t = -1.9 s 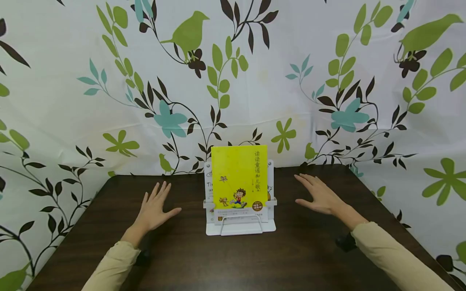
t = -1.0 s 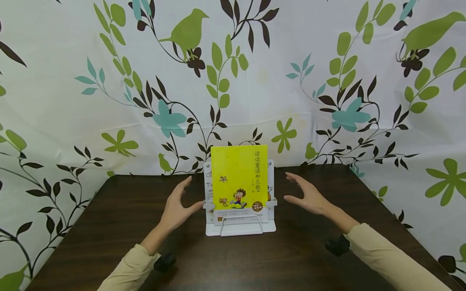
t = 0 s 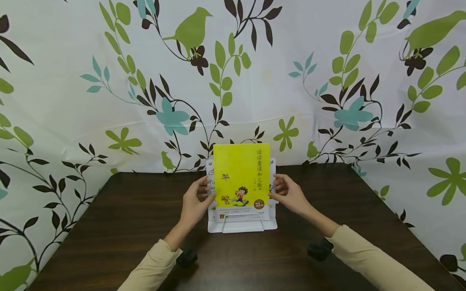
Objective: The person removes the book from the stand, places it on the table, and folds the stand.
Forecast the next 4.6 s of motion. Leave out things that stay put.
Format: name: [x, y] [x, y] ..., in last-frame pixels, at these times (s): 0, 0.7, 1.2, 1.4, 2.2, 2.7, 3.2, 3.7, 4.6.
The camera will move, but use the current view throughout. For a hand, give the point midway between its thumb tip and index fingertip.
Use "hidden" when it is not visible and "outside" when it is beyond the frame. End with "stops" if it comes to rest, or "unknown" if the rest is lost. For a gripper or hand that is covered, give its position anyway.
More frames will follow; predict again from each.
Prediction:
yellow children's book: [242, 182] [242, 182] [242, 183] [242, 183] [243, 183] [242, 183] [242, 174] [242, 164] [245, 158]
left hand: [208, 187] [212, 187] [213, 187] [213, 188] [214, 188] [214, 188] [213, 178] [212, 170] [214, 164]
right hand: [270, 187] [267, 188] [268, 189] [267, 189] [267, 187] [267, 185] [267, 177] [269, 167] [273, 160]

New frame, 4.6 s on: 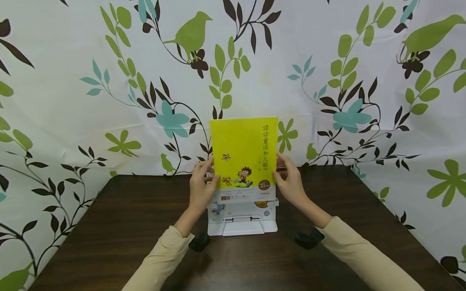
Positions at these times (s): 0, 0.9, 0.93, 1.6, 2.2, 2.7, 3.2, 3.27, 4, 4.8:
yellow children's book: [245, 160] [276, 184] [278, 185] [306, 210] [312, 215] [317, 218] [319, 222] [320, 222] [320, 224] [318, 227]
left hand: [214, 166] [245, 187] [247, 188] [275, 211] [290, 217] [294, 221] [294, 225] [294, 225] [297, 234] [297, 237]
right hand: [273, 162] [303, 178] [305, 179] [331, 208] [337, 215] [338, 219] [341, 218] [342, 218] [343, 219] [343, 224]

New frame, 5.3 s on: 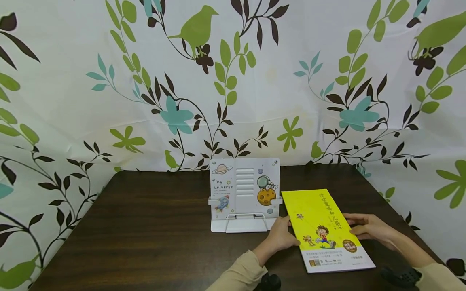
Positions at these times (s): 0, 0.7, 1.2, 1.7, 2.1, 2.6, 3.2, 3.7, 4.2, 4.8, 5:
left hand: [299, 236] [298, 236] [296, 237] [241, 214] [205, 191] [205, 190] [209, 190] [208, 191] [208, 199] [209, 208] [210, 210]
right hand: [349, 226] [350, 227] [344, 211] [321, 207] [296, 199] [282, 192] [278, 191] [277, 189] [275, 186] [271, 183] [270, 181]

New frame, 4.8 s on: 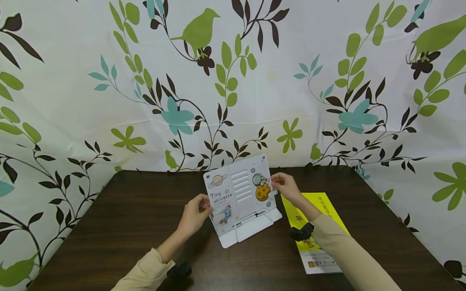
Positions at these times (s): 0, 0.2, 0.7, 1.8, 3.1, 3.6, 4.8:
left hand: [209, 208] [210, 210] [216, 217] [211, 187] [212, 195] [218, 205] [229, 206]
right hand: [271, 183] [269, 182] [267, 179] [262, 216] [253, 216] [253, 213] [254, 207]

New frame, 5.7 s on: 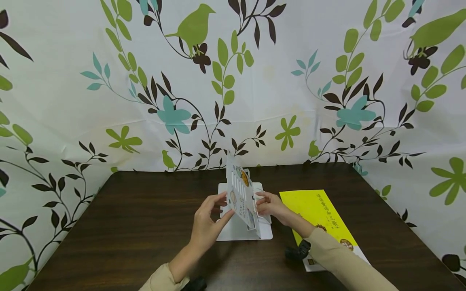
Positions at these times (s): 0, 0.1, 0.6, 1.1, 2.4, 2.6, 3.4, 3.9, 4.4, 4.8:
left hand: [228, 205] [225, 206] [209, 212] [216, 217] [220, 220] stops
right hand: [255, 203] [256, 201] [247, 207] [238, 211] [240, 211] [242, 210] [252, 209] stops

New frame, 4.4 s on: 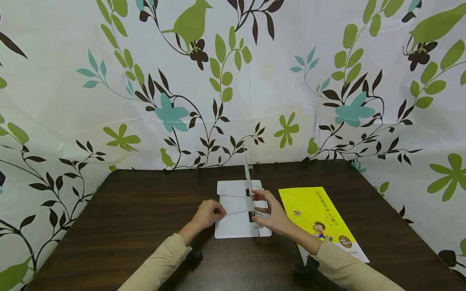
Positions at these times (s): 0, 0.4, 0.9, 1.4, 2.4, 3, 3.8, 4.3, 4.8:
white folding book stand with space cartoons: [245, 203] [246, 203] [244, 202] [241, 201] [236, 199] [235, 199] [231, 203] [229, 207] [230, 208]
left hand: [222, 218] [221, 218] [218, 222] [219, 223] [211, 202] [212, 203] [200, 215] [195, 225] [194, 231]
right hand: [250, 206] [251, 207] [248, 208] [244, 210] [234, 216] [234, 217] [247, 229] stops

